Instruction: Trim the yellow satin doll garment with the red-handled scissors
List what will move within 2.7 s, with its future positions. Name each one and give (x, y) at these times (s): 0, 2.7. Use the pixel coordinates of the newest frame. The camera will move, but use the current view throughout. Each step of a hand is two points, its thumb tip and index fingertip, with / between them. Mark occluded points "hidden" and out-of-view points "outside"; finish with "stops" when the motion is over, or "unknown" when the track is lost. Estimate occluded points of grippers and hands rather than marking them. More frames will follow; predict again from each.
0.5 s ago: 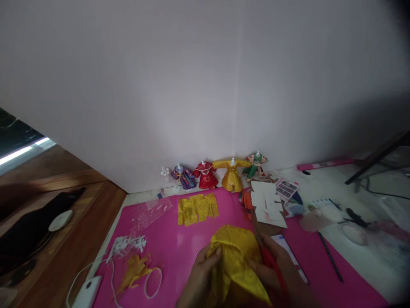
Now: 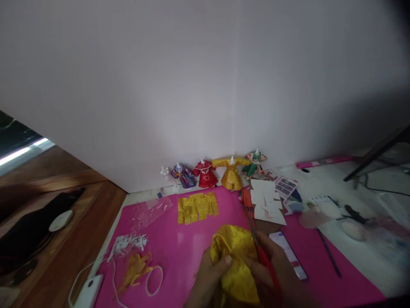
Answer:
yellow satin doll garment: (235, 261) (218, 261)
red-handled scissors: (260, 249) (248, 284)
left hand: (233, 255)/(237, 243) (220, 250)/(219, 249)
right hand: (242, 263)/(242, 242) (247, 299)/(242, 307)

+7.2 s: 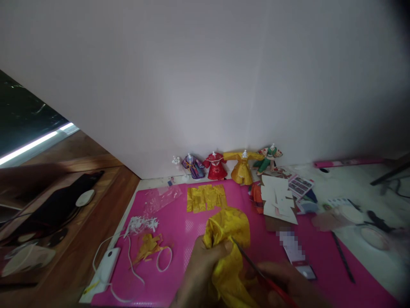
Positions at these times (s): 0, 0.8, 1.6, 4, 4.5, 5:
yellow satin doll garment: (229, 251) (230, 252) (223, 242) (247, 245) (247, 242) (246, 251)
red-handled scissors: hidden (259, 272) (285, 240) (282, 227) (280, 228) (271, 239)
left hand: (235, 245)/(235, 237) (235, 246)/(236, 241) (228, 243)/(227, 237) (235, 276)/(237, 247) (234, 252)/(238, 241) (242, 241)/(247, 234)

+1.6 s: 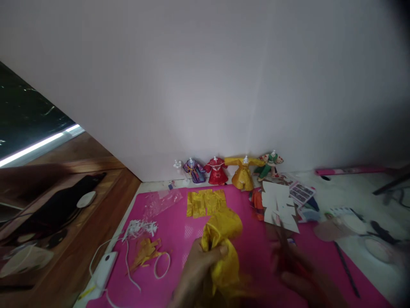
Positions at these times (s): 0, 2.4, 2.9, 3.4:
yellow satin doll garment: (224, 248) (248, 252) (247, 249) (247, 259)
red-handled scissors: (286, 248) (283, 235) (281, 236) (272, 247)
left hand: (229, 249)/(228, 244) (235, 284)/(238, 254) (234, 259)/(239, 248) (243, 248)/(248, 241)
right hand: (276, 274)/(266, 251) (273, 249)/(261, 229) (271, 250)/(264, 235) (256, 254)/(253, 237)

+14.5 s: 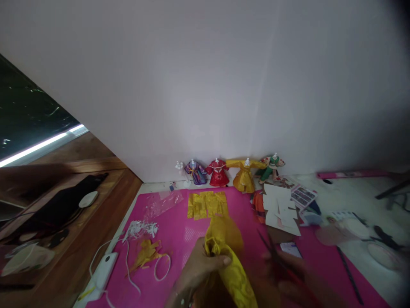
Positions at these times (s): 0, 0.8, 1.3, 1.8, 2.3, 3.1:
yellow satin doll garment: (227, 255) (247, 255) (247, 253) (249, 253) (245, 258) (251, 258)
red-handled scissors: (277, 258) (277, 228) (285, 231) (284, 232) (283, 232) (294, 243)
left hand: (234, 263)/(231, 256) (234, 290)/(235, 265) (223, 270)/(220, 250) (230, 247)/(236, 242) (238, 253)/(240, 242) (234, 239)/(239, 241)
right hand: (276, 274)/(263, 251) (268, 241)/(264, 225) (275, 248)/(270, 229) unknown

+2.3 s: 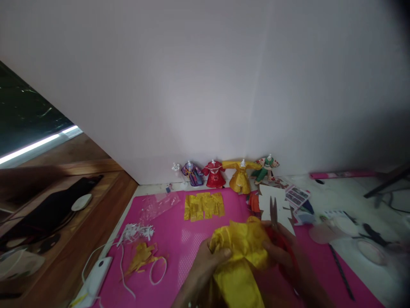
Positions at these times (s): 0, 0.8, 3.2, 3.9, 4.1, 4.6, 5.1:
yellow satin doll garment: (240, 257) (245, 257) (229, 263) (227, 267) stops
red-handled scissors: (276, 231) (285, 240) (255, 276) stops
left hand: (232, 252)/(235, 241) (229, 238)/(234, 241) (225, 243)/(229, 241) (226, 242)/(230, 242) (226, 242)/(228, 244) (226, 243)/(229, 245) (226, 246)/(228, 243)
right hand: (263, 240)/(262, 224) (267, 242)/(269, 230) (257, 295)/(249, 297) (246, 285)/(235, 285) (248, 294)/(236, 286) (249, 297)/(238, 289) (252, 292)/(239, 293)

